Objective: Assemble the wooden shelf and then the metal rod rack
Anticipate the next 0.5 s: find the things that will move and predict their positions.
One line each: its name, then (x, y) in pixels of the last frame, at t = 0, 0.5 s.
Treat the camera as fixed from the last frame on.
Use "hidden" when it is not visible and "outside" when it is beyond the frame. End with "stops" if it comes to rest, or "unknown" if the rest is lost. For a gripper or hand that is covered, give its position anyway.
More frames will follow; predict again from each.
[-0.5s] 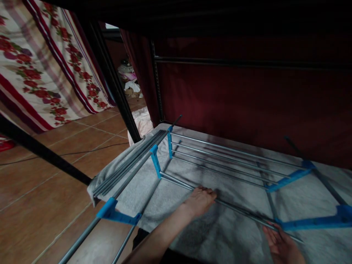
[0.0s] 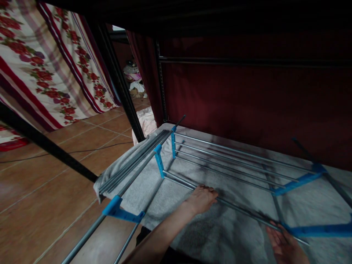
silver metal rod: (230, 205) (216, 197)

